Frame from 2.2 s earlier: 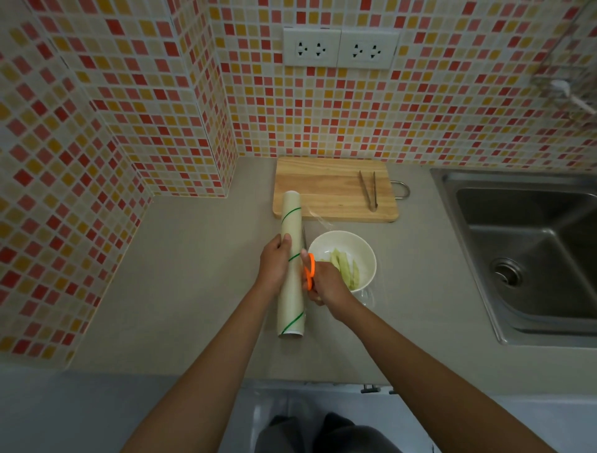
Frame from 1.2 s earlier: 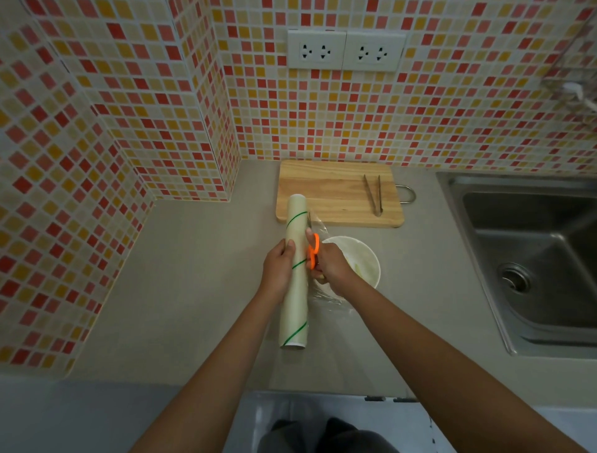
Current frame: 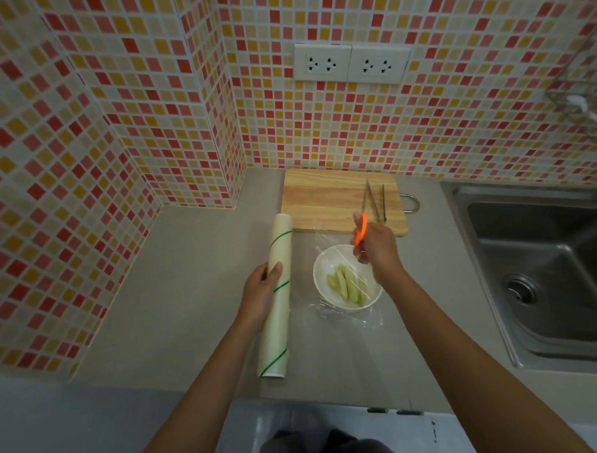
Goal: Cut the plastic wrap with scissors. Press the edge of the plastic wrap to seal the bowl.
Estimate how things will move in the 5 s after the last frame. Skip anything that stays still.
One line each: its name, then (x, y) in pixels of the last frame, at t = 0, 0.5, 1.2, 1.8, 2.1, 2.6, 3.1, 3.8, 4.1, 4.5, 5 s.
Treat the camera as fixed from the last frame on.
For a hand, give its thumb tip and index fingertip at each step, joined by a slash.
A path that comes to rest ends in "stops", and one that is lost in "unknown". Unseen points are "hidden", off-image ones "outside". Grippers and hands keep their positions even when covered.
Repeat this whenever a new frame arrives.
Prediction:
plastic wrap roll with green stripes: (278, 294) (274, 307) (271, 309) (267, 310) (267, 310) (266, 303) stops
orange-handled scissors: (362, 219) (415, 292) (416, 298) stops
left hand: (279, 265)/(285, 270) (270, 281)/(272, 293) (271, 283)/(265, 290) (262, 276)/(263, 292) (269, 267)/(262, 258) (326, 253)/(325, 261) (316, 255)/(319, 258) (307, 253)/(313, 265) (306, 255)/(312, 270) (311, 258)/(321, 266) (317, 260)/(324, 265)
right hand: (353, 213)/(353, 235) (415, 294)/(420, 313) (415, 302)/(423, 316) (414, 296)/(425, 303) (393, 258)/(385, 260) (388, 260)/(375, 270) (381, 263)/(368, 259) stops

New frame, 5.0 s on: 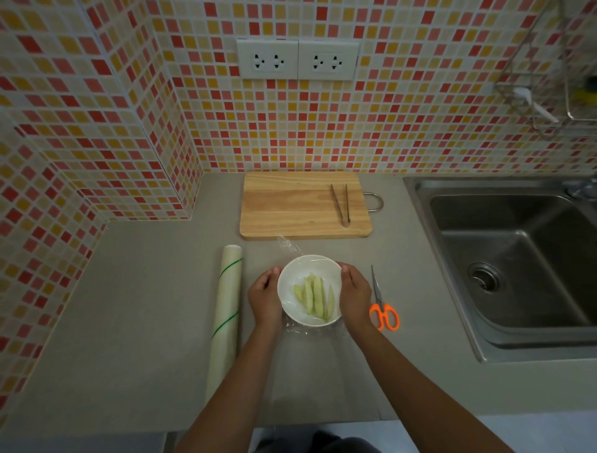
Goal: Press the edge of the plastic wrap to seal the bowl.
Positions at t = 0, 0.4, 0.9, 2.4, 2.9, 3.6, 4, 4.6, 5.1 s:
left hand: (278, 270)/(287, 275) (280, 271)/(284, 264) (284, 276)/(292, 266) (279, 256)/(293, 260) (283, 263)/(290, 280) (284, 269)/(284, 287) (280, 270)/(281, 286) (288, 276)/(277, 265) (276, 269)/(296, 267)
right hand: (345, 271)/(333, 269) (345, 269)/(332, 267) (345, 270)/(332, 268) (355, 255)/(341, 253) (348, 265)/(329, 280) (347, 264)/(332, 283) (342, 268)/(337, 287) (352, 259)/(330, 272) (366, 258)/(344, 265)

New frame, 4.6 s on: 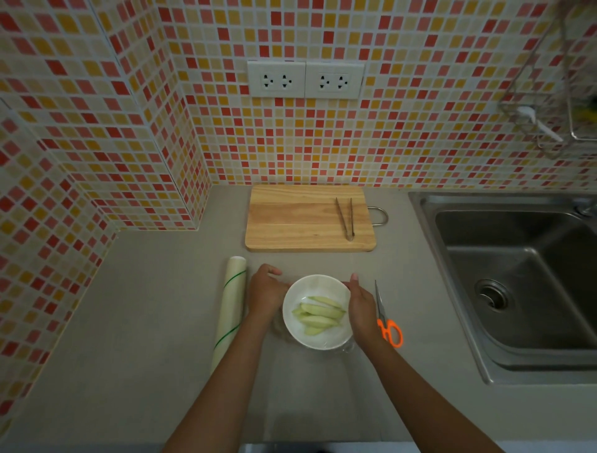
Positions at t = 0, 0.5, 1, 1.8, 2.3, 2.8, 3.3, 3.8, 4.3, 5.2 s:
white bowl of cucumber sticks: (318, 312) (318, 315) (310, 312) (310, 314) (311, 316) (310, 316) (313, 315) (313, 318) (310, 321) (304, 317)
clear plastic wrap sheet: (318, 312) (318, 315) (310, 312) (310, 314) (311, 316) (310, 316) (313, 315) (313, 318) (310, 321) (304, 317)
left hand: (291, 288)/(280, 277) (279, 282)/(300, 280) (266, 290)/(284, 285) (267, 292)/(284, 288) (267, 298)/(283, 290) (261, 293)/(287, 296) (269, 299)/(281, 293) (277, 281)/(296, 284) (267, 306)/(278, 294) (259, 289)/(264, 279)
right hand: (355, 274)/(333, 286) (369, 272)/(347, 279) (345, 281)/(335, 294) (363, 274)/(348, 284) (351, 284)/(325, 283) (351, 278)/(313, 286) (340, 266)/(313, 280) (336, 272)/(310, 292) (324, 265)/(302, 282) (341, 258)/(313, 269)

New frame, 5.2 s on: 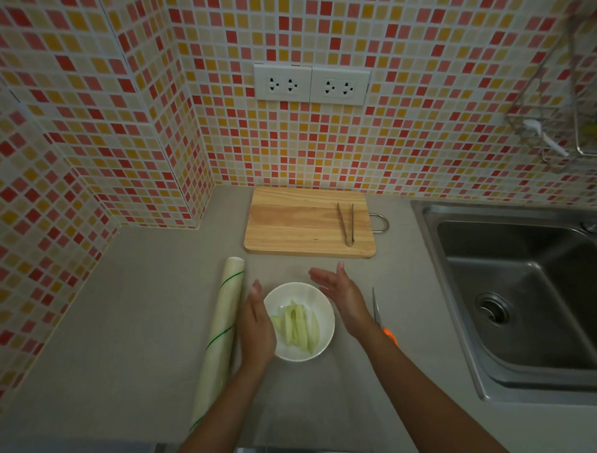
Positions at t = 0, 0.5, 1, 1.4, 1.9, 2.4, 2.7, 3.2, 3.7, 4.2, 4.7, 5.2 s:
white bowl of cucumber sticks: (298, 321) (302, 322) (305, 316) (309, 317) (307, 317) (310, 320) (315, 305) (318, 304) (314, 303) (304, 304) stops
clear plastic wrap sheet: (298, 321) (302, 322) (305, 316) (309, 317) (307, 317) (310, 320) (315, 305) (318, 304) (314, 303) (304, 304) stops
left hand: (254, 291)/(260, 281) (267, 283)/(288, 286) (271, 259)/(283, 259) (268, 285)/(289, 285) (268, 278)/(292, 282) (280, 270)/(302, 277) (251, 296)/(272, 286) (267, 288)/(293, 277) (277, 292)/(282, 283) (262, 296)/(274, 292) (264, 299)/(276, 298) (262, 286)/(284, 284)
right hand: (339, 264)/(310, 273) (324, 274)/(300, 292) (346, 275)/(319, 287) (340, 275)/(311, 285) (346, 274)/(309, 289) (335, 283)/(320, 297) (349, 284)/(332, 289) (356, 292)/(339, 294) (350, 284)/(332, 288) (347, 290)/(321, 285) (359, 282)/(327, 283) (358, 283)/(317, 284)

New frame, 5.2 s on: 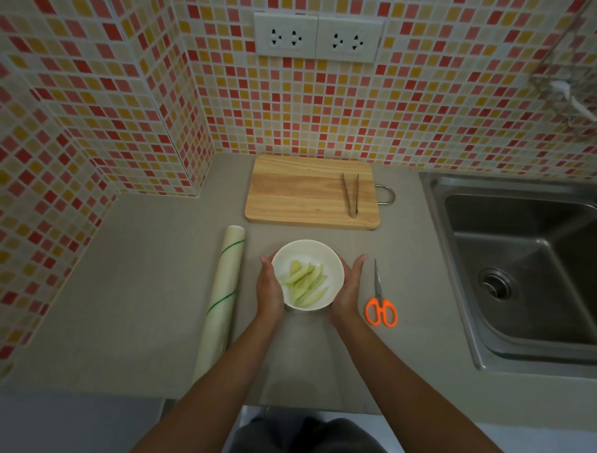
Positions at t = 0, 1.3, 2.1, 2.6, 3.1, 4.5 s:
white bowl of cucumber sticks: (308, 275) (311, 286) (310, 287) (307, 276) (308, 269) (312, 262)
clear plastic wrap sheet: (308, 275) (311, 286) (310, 287) (307, 276) (308, 269) (312, 262)
left hand: (262, 254)/(285, 253) (277, 237)/(301, 249) (267, 269)/(280, 264) (276, 212)/(283, 211) (262, 253)/(281, 247) (273, 246)/(292, 244)
right hand: (360, 254)/(318, 254) (340, 241)/(312, 259) (337, 242)/(310, 256) (362, 243)/(340, 247) (344, 240)/(315, 248) (354, 247)/(328, 248)

